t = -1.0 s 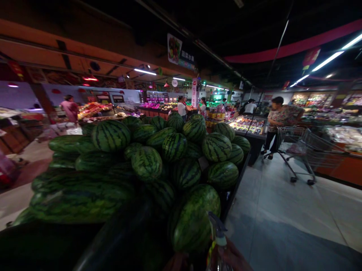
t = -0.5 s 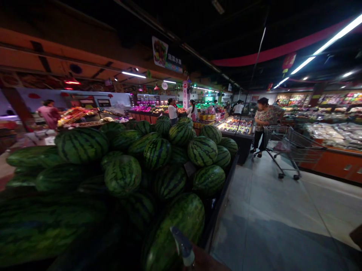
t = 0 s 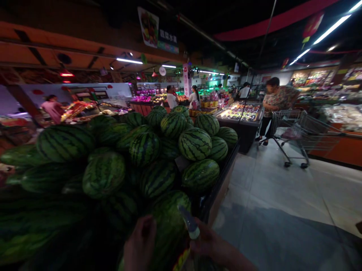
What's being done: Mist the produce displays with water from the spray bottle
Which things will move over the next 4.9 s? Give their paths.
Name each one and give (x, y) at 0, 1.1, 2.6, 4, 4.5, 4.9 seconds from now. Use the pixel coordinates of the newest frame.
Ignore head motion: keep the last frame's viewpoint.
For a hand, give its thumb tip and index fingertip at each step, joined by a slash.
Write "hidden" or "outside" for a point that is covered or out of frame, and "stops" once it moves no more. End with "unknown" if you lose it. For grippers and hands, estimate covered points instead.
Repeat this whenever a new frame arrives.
clear spray bottle: (198, 248) (221, 217) (217, 195) (237, 187) (224, 176) (223, 164)
left hand: (153, 223)/(152, 221) (150, 211)/(150, 214) (149, 212)/(147, 215) unknown
right hand: (191, 249)/(185, 232) (216, 214)/(207, 211) (203, 188)/(197, 189) (233, 183)/(227, 183) (221, 174)/(217, 174) (214, 158)/(210, 159)

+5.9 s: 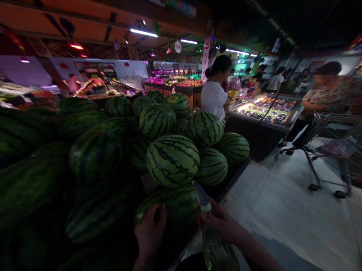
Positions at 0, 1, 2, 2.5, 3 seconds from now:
clear spray bottle: (213, 237) (251, 210) (241, 194) (261, 187) (280, 186)
left hand: (162, 207)/(163, 209) (234, 191)/(232, 185) (208, 187)/(201, 190) (227, 167)/(223, 170) (216, 158)/(212, 161)
right hand: (200, 214)/(196, 209) (239, 189)/(228, 186) (236, 183)/(224, 188) (262, 183)/(242, 183) (278, 180)/(258, 178)

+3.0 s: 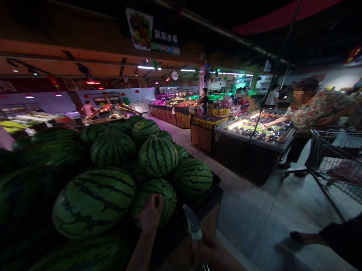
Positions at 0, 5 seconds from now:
clear spray bottle: (200, 253) (194, 143)
left hand: (158, 195)/(157, 199) (187, 139)/(182, 144)

